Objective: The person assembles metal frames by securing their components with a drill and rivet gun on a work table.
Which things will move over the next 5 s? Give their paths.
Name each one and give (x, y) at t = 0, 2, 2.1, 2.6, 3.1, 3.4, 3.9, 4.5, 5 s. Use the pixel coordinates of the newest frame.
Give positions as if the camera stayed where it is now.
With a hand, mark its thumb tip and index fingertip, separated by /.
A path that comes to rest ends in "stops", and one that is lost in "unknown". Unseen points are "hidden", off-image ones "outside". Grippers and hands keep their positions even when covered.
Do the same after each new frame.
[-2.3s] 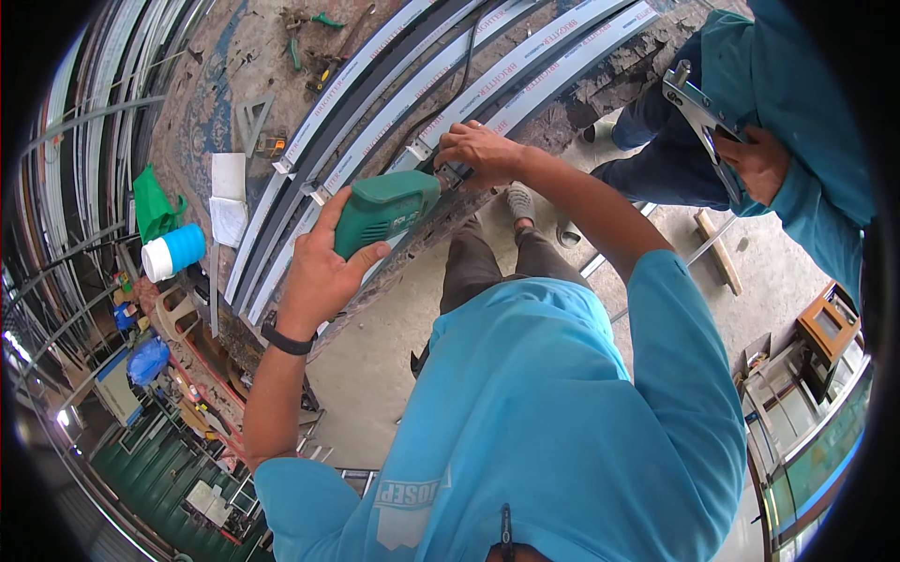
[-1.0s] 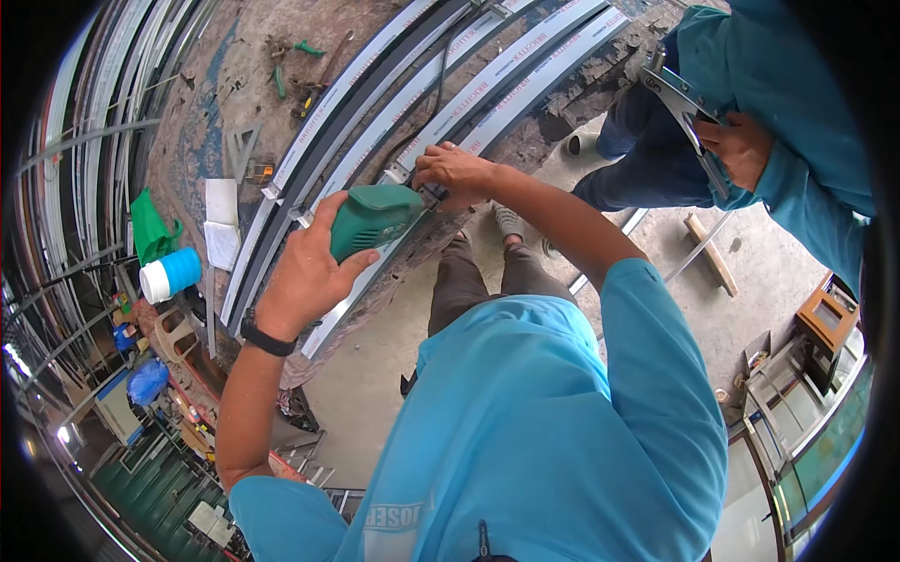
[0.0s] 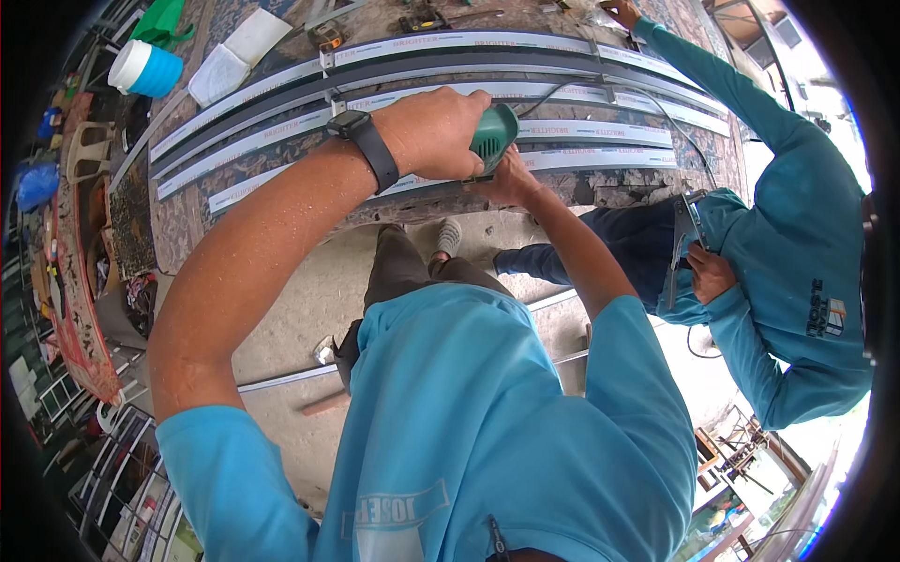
green electric drill: (494, 135) (495, 150) (496, 145) (492, 157) outside (271, 6) outside stops
metal triangle square: (329, 8) (329, 8) (329, 8) (329, 8) (329, 8) (329, 8) (403, 5) stops
left hand: (473, 164)/(477, 110) (477, 183)/(490, 125) (477, 180)/(490, 122) (466, 191)/(492, 128) outside (248, 25)/(270, 25) (292, 3)/(309, 9) (96, 69)/(122, 40) (418, 38)/(419, 55)
right hand: (471, 190)/(466, 156) (470, 191)/(463, 156) (472, 189)/(468, 150) (481, 193)/(472, 164) (474, 169)/(485, 121) (367, 28)/(392, 31) (411, 25)/(430, 30) (205, 196)/(221, 139) (290, 233)/(277, 223)

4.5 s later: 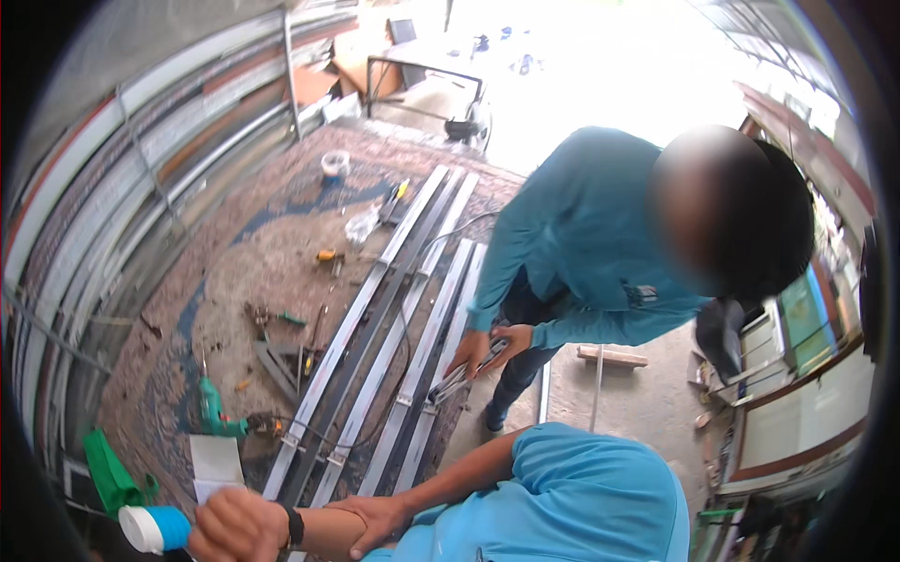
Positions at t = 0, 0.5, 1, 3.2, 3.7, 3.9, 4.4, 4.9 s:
left hand: (222, 558)/(218, 532) (342, 391)/(350, 396) unknown
right hand: (363, 561)/(316, 536) (423, 529)/(398, 539) outside outside outside outside outside (468, 561)/(446, 559)

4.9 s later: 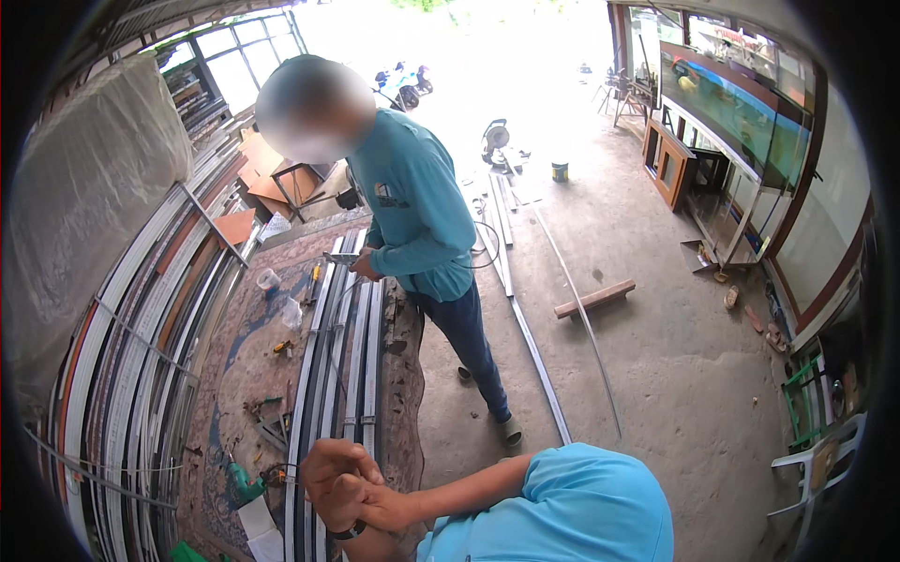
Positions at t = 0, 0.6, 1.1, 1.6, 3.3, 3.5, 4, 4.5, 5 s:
left hand: (345, 482)/(352, 451) (383, 431)/(370, 416) (307, 400)/(292, 394) (301, 430)/(295, 421) (371, 431)/(349, 426) (369, 430)/(348, 426) (371, 432)/(352, 430) (368, 427)/(353, 425) (368, 428)/(347, 423)
right hand: (344, 511)/(333, 512) (367, 488)/(344, 484) (369, 435)/(343, 418) (371, 426)/(359, 415) (311, 423)/(303, 416) (319, 417)/(311, 410) (337, 437)/(331, 432) (358, 446)/(346, 436) (378, 396)/(365, 390)

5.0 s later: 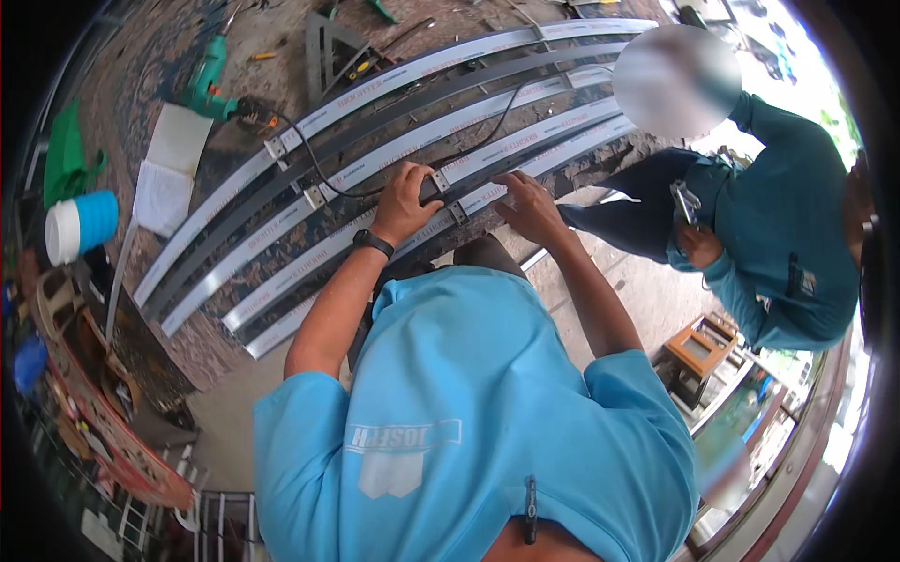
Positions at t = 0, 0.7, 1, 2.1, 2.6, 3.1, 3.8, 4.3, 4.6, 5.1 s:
green electric drill: (207, 81) (207, 81) (207, 81) (207, 81) (207, 81) (207, 81) (207, 81) (185, 90) (193, 58) (504, 16)
small dark metal jig: (429, 188) (449, 214) (453, 206) hidden hidden hidden hidden hidden hidden hidden
left hand: (439, 202)/(431, 170) (449, 231)/(441, 205) (448, 230)/(440, 209) (450, 154)/(448, 126) (434, 41)/(436, 26) (479, 4)/(472, 3) (276, 88)/(231, 116) (190, 101)/(191, 115) (203, 84)/(205, 88) (533, 26)/(488, 10)
right hand: (498, 207)/(498, 179) (470, 229)/(452, 199) (475, 219)/(452, 194) (568, 167)/(587, 158) (605, 130)/(606, 132) (602, 141)/(604, 139) (606, 144)/(602, 140) (619, 152)/(616, 150) (616, 138)/(615, 134) (600, 112)/(595, 107)

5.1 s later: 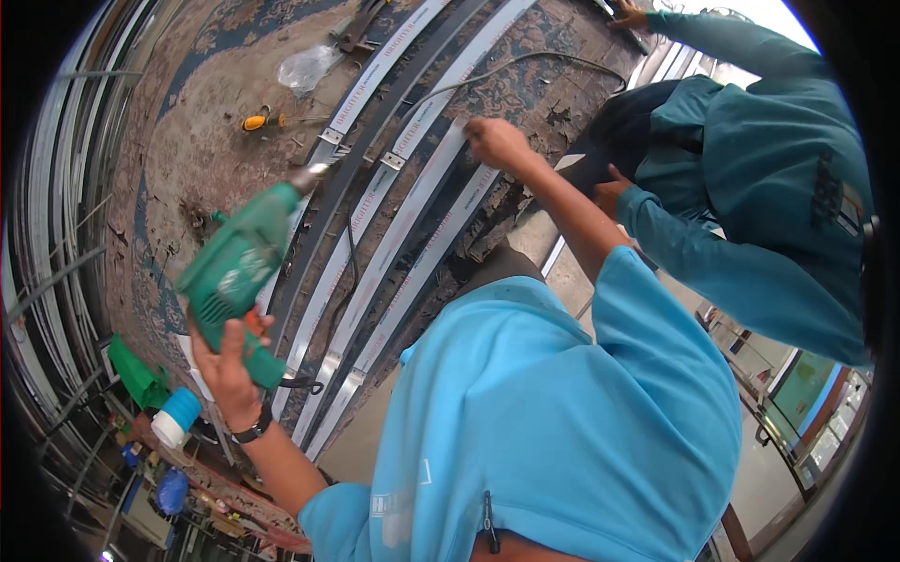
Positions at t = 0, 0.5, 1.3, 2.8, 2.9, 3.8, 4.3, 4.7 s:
green electric drill: (236, 267) (453, 172) (493, 158) (514, 154) (546, 177) (541, 180) (528, 202) (504, 187)
left hand: (230, 325)/(219, 297) (443, 219)/(421, 150) (482, 198)/(472, 130) (495, 180)/(482, 129) (503, 214)/(533, 149) (504, 229)/(513, 156) (492, 260)/(493, 190) (483, 224)/(455, 170)
right hand: (478, 133)/(474, 125) (434, 207)/(423, 198) (431, 207)/(418, 194) (423, 216)/(407, 198) (419, 221)/(402, 202) (418, 211)/(412, 195) (417, 216)/(419, 200) (424, 209)/(414, 190)

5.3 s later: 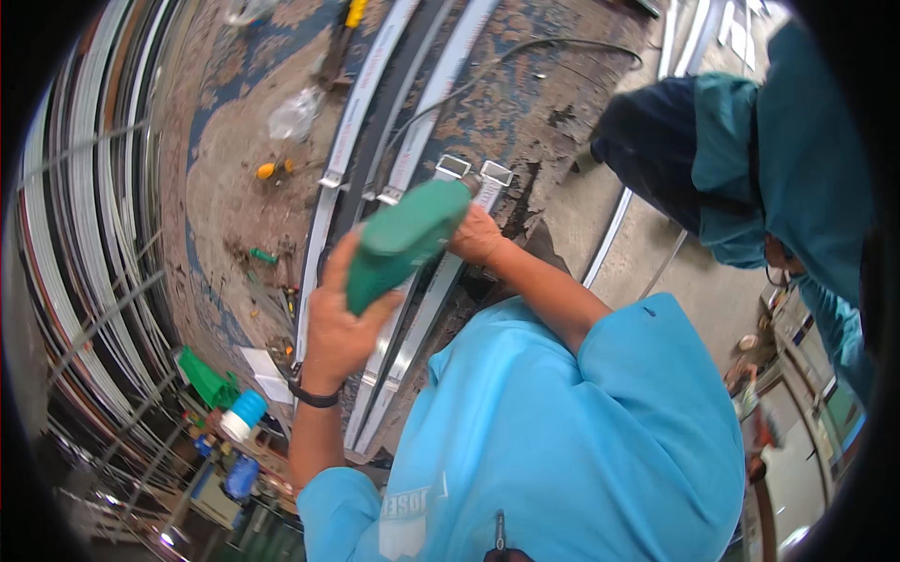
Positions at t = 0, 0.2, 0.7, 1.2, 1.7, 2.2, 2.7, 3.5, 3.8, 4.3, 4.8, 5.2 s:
green electric drill: (404, 239) (266, 286) (251, 247) (253, 241) (263, 238) stops
left hand: (392, 295)/(360, 233) (271, 319)/(274, 293) (253, 267)/(264, 252) (256, 240)/(274, 230) (268, 299)/(266, 304) (381, 315)/(367, 308) (468, 287)/(453, 264) (466, 287)/(450, 264) (468, 287)/(452, 264) (468, 286)/(453, 263) (469, 287)/(454, 264) (408, 292)/(394, 279)
right hand: (439, 228)/(426, 214) (452, 213)/(440, 196) (517, 154)/(510, 142) (511, 173)/(512, 169) (517, 162)/(513, 161) (523, 163)/(520, 158) (508, 170)/(501, 166) (508, 177)/(501, 168) (514, 175)/(512, 168) (516, 178)/(513, 170) (504, 197)/(507, 186) (482, 213)/(497, 216)

